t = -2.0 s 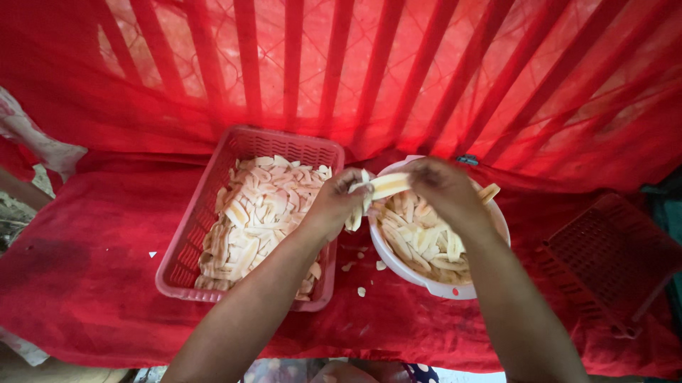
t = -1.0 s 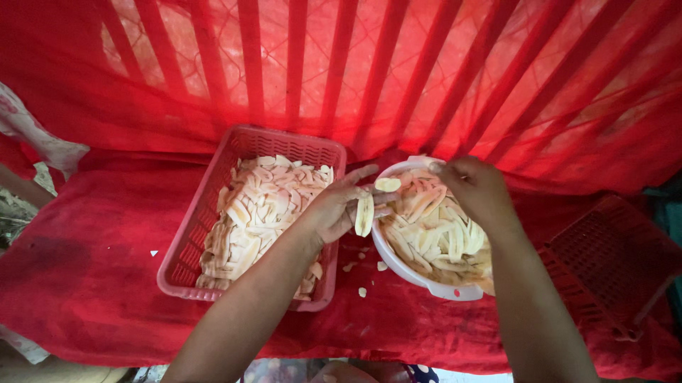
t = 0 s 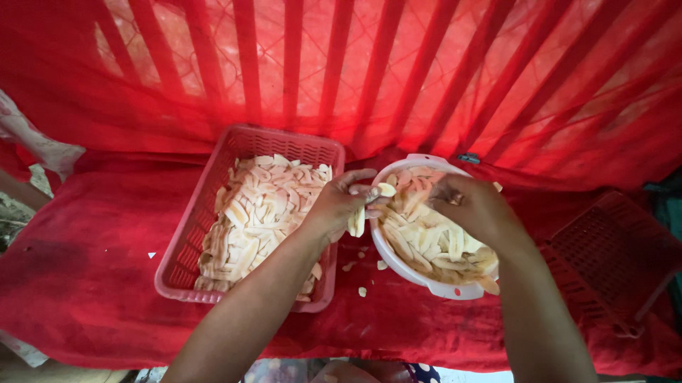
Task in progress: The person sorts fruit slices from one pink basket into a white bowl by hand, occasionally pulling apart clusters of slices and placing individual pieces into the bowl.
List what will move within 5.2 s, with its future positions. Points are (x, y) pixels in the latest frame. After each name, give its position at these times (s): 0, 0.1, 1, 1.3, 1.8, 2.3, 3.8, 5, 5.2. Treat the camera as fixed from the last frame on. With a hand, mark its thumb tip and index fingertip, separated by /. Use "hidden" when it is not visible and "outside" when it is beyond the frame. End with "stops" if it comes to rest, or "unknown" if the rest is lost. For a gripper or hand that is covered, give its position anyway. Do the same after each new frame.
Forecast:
white bowl of fruit slices: (440, 226) (440, 226) (440, 226) (440, 226) (457, 220) (457, 223) (572, 244) stops
dark red perforated basket: (614, 262) (614, 262) (614, 262) (614, 262) (614, 262) (630, 258) (448, 236) (430, 229) (430, 229)
small cluster of fruit slices: (358, 216) (359, 217) (376, 202) hidden hidden hidden hidden hidden hidden
small oval fruit piece: (386, 189) (390, 193) (370, 204) (362, 208) (362, 208) (362, 208) (362, 208) (392, 217) (425, 210)
left hand: (373, 190)/(374, 172) (376, 192)/(379, 177) (354, 165)/(366, 144) (293, 158)/(292, 140) (323, 193)/(314, 171) (417, 245)/(413, 239) (324, 265)/(322, 246) (271, 177)/(247, 165) (268, 180)/(258, 172)
right hand: (431, 205)/(433, 194) (415, 203)/(419, 185) (384, 203)/(382, 189) (445, 201)/(445, 198) (431, 282)/(433, 267) (576, 278)/(588, 270) (445, 319)/(436, 288) (390, 224)/(390, 222) (338, 282)/(335, 262)

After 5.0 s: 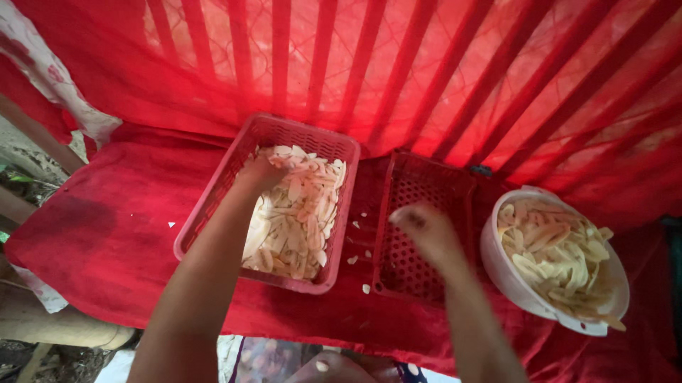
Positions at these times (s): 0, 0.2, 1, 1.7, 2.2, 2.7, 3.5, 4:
small oval fruit piece: (396, 216) (425, 215) stops
small cluster of fruit slices: hidden hidden hidden hidden hidden (282, 173) (307, 160) (325, 151)
left hand: (285, 165)/(264, 150) (282, 167)/(274, 158) (307, 176)/(287, 156) (280, 173)/(265, 167) (293, 198)/(306, 180) (280, 162)/(284, 156) (296, 184)/(314, 177) (317, 142)/(327, 140)
right hand: (393, 220)/(394, 219) (335, 268)/(336, 249) (326, 269)/(329, 268) (326, 270)/(326, 267) (329, 270)/(328, 266) (325, 284)/(323, 273) (330, 288)/(325, 279) (362, 248)/(358, 233)

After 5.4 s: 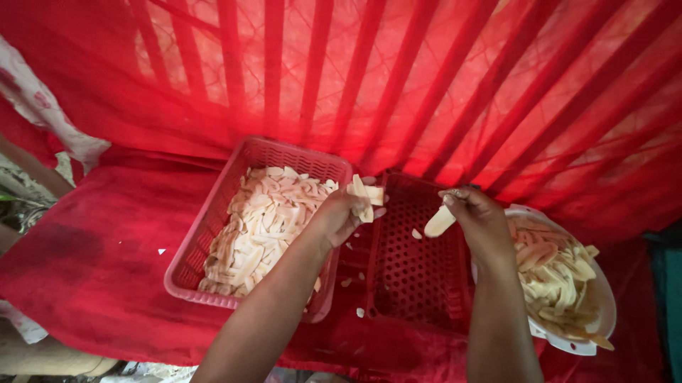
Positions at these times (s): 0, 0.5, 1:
long pale fruit slice: (440, 220) (423, 264) (423, 264)
long pale fruit slice: hidden (373, 208) (412, 201)
left hand: (365, 199)/(376, 182) (371, 197)/(383, 195) (354, 178)/(372, 175)
right hand: (449, 198)/(445, 195) (386, 203)/(391, 187) (429, 192)/(427, 188)

